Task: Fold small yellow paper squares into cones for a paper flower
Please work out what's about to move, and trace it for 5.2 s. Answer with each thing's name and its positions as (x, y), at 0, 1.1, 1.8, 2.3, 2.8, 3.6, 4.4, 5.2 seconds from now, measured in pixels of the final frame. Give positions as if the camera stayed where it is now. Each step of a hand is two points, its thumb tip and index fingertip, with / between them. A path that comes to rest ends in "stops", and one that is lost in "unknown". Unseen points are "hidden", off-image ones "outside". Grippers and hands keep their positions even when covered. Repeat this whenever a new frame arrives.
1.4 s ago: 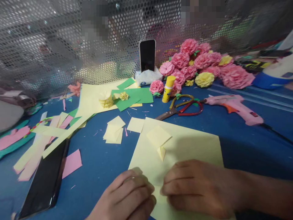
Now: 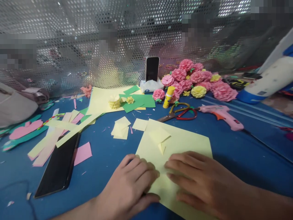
small yellow paper square: (161, 182) (158, 175) (159, 179) (157, 180) (157, 181) (157, 181) (150, 182) (162, 182)
left hand: (162, 196)/(160, 178) (159, 171)/(157, 154) (153, 174)/(152, 171) (153, 177)/(156, 178) (153, 186)/(155, 187) (149, 189)/(155, 189) (157, 183)/(154, 186) (161, 188)/(157, 177)
right hand: (175, 193)/(168, 179) (163, 180)/(182, 184) (163, 171)/(165, 171) (175, 182)/(161, 180) (179, 182)/(162, 180) (177, 183)/(163, 182) (160, 200)/(150, 179) (164, 200)/(164, 173)

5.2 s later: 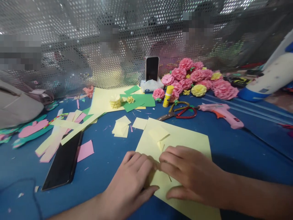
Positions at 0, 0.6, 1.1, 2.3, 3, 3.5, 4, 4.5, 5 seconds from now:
small yellow paper square: (159, 177) (166, 178) (157, 170) (155, 175) (155, 174) (155, 174) (154, 173) (145, 173) (151, 171)
left hand: (158, 184)/(155, 173) (154, 180)/(156, 181) (154, 166)/(149, 147) (150, 172)/(159, 172) (152, 178)/(156, 179) (152, 179)/(156, 179) (155, 176)/(154, 175) (151, 179)/(150, 180) (146, 185)/(157, 179)
right hand: (162, 194)/(161, 169) (162, 171)/(164, 166) (161, 171)/(154, 158) (168, 172)/(157, 172) (169, 177)/(159, 176) (169, 179)/(158, 176) (168, 182)/(157, 174) (153, 188)/(146, 173) (170, 182)/(161, 172)

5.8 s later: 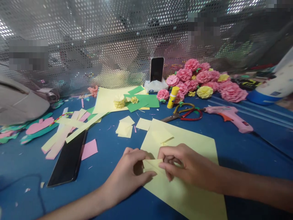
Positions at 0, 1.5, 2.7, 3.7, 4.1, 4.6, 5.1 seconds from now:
small yellow paper square: (153, 167) (157, 173) (153, 170) (160, 172) (154, 166) (155, 163) (154, 167)
left hand: (152, 173)/(150, 168) (152, 177)/(157, 177) (152, 181)/(160, 180) (150, 178)/(161, 172) (151, 180)/(159, 173) (156, 180)/(156, 174) (160, 191)/(159, 184)
right hand: (159, 164)/(167, 171) (170, 174)/(158, 173) (168, 185)/(157, 172) (171, 178)/(174, 172) (161, 164)/(167, 168) (160, 173)/(165, 165) (160, 170)/(159, 165)

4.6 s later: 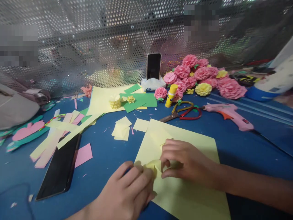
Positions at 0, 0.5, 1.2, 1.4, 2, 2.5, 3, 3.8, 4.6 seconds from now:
small yellow paper square: (154, 167) (154, 173) (154, 174) (153, 173) (154, 174) (161, 179) (163, 181) (162, 181) (165, 179)
left hand: (156, 188)/(155, 181) (160, 202)/(159, 191) (150, 181)/(154, 173) (150, 183)/(152, 174) (155, 202)/(152, 184) (167, 215)/(167, 192) (161, 197)/(160, 180) (161, 196)/(159, 176) (162, 212)/(161, 182)
right hand: (159, 178)/(165, 169) (160, 175)/(158, 170) (159, 175)/(153, 167) (160, 175)/(157, 174) (158, 172)/(160, 173) (158, 176)/(159, 178) (165, 170)/(171, 181) (167, 177)/(171, 181) (169, 185)/(168, 176)

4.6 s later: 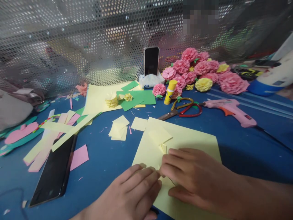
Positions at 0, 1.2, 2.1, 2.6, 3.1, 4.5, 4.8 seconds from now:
small yellow paper square: (165, 181) (166, 177) (164, 176) (165, 173) (164, 171) (165, 175) (165, 174)
left hand: (162, 217)/(161, 184) (163, 218)/(165, 182) (157, 189)/(168, 184) (162, 197)/(166, 184) (160, 190)/(166, 181) (160, 190)/(169, 183) (161, 193)/(168, 182)
right hand: (169, 186)/(167, 177) (167, 172)/(171, 174) (166, 169)/(169, 173) (166, 163)/(164, 162) (174, 179)/(183, 182) (165, 165)/(170, 169) (165, 164)/(166, 167)

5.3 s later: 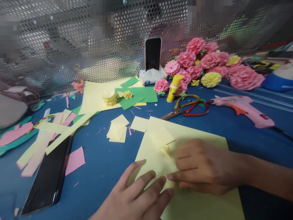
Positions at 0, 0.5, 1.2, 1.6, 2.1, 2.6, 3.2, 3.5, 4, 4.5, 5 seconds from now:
small yellow paper square: (168, 183) (168, 180) (171, 183) (170, 182) (170, 183) (171, 186) (169, 188) (169, 192) (168, 192) (169, 191) (170, 195)
left hand: (167, 212)/(171, 190) (165, 216)/(172, 193) outside/(166, 191) outside/(168, 192) outside/(168, 194) (162, 210)/(168, 191) (158, 200)/(165, 190) (158, 196)/(163, 189) (157, 198)/(164, 192) (162, 203)/(163, 188) (162, 209)/(164, 192)
right hand: (179, 185)/(178, 182) (168, 177)/(169, 175) (175, 180)/(175, 180) (176, 188)/(177, 182) (171, 180)/(174, 179) (171, 186)/(176, 184) (165, 188)/(171, 182) (174, 181)/(174, 188) (179, 192)/(177, 194) (185, 196)/(190, 206) outside/(173, 191)

